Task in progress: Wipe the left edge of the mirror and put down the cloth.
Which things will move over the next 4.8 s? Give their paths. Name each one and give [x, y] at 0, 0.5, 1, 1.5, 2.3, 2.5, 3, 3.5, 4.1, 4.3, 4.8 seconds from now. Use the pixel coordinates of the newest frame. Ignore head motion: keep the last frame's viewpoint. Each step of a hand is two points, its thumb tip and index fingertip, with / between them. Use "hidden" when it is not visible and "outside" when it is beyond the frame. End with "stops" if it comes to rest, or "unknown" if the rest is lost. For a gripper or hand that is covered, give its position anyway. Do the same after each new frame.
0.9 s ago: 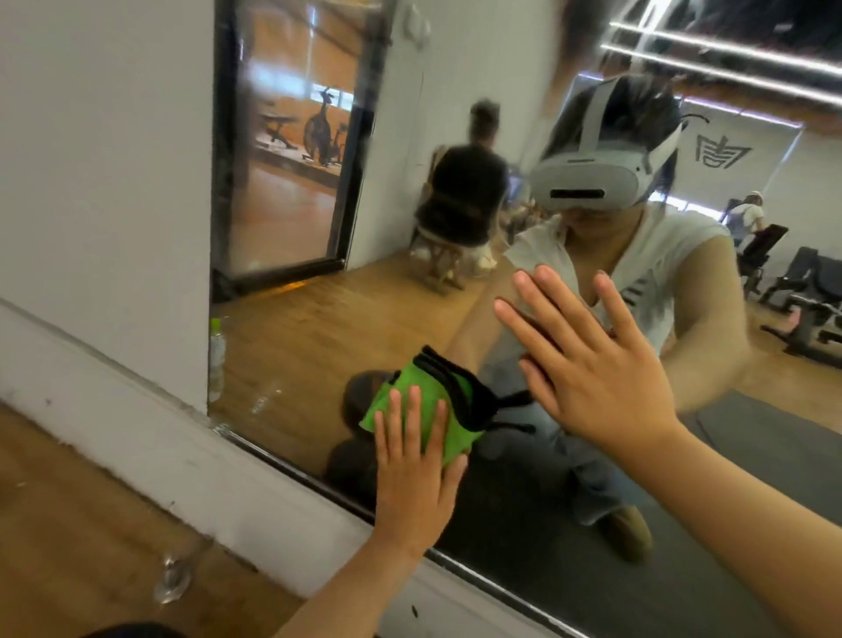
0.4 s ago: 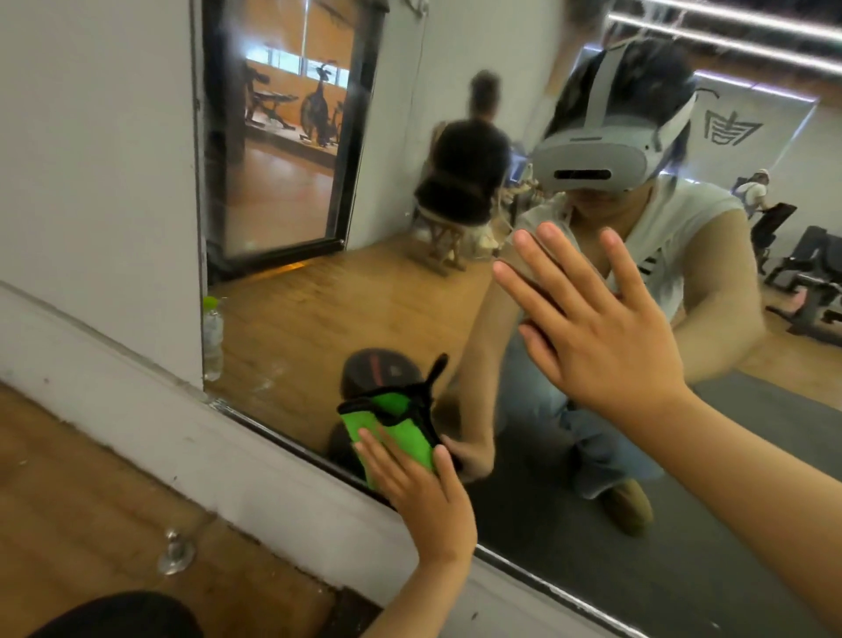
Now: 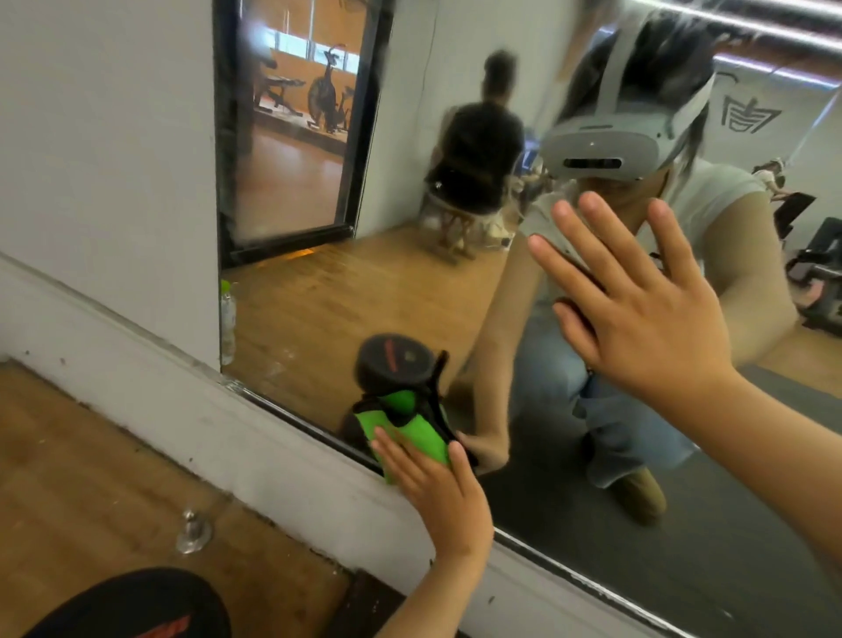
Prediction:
green cloth with black trim: [403, 437] [359, 412] [261, 373] [228, 350] [266, 173] [394, 165] [515, 209] [429, 285] [114, 356] [76, 387] [97, 435]
left hand: [447, 440]/[379, 427] [403, 418]/[339, 407] [285, 363]/[260, 387] [249, 347]/[218, 362] [289, 189]/[240, 184] [408, 206]/[386, 124] [519, 249]/[533, 167] [471, 253]/[455, 225] [24, 337]/[118, 308] outside/[75, 351] [47, 416]/[106, 391]
right hand: [560, 288]/[547, 220] [560, 288]/[547, 220] [560, 288]/[549, 220] [562, 289]/[549, 220] [558, 290]/[547, 221] [559, 292]/[546, 223] [540, 328]/[534, 247] [412, 262]/[430, 161] [188, 345]/[224, 285] [176, 392]/[214, 364] [130, 370]/[152, 355]

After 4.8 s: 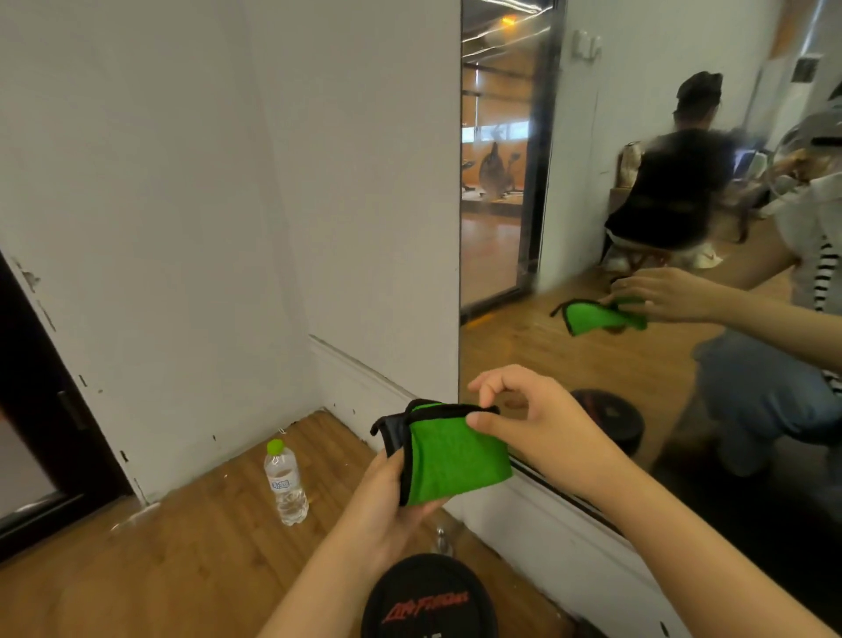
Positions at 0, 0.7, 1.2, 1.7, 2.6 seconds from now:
green cloth with black trim: [450, 453] [450, 475] [427, 506] [416, 590] [426, 600]
left hand: [423, 442]/[442, 431] [433, 506]/[469, 468] [432, 501]/[417, 471] [396, 578]/[398, 571] [406, 630]/[388, 575]
right hand: [465, 420]/[480, 414] [461, 427]/[475, 435] [440, 454]/[451, 464] [442, 586]/[450, 555] outside/[448, 627]

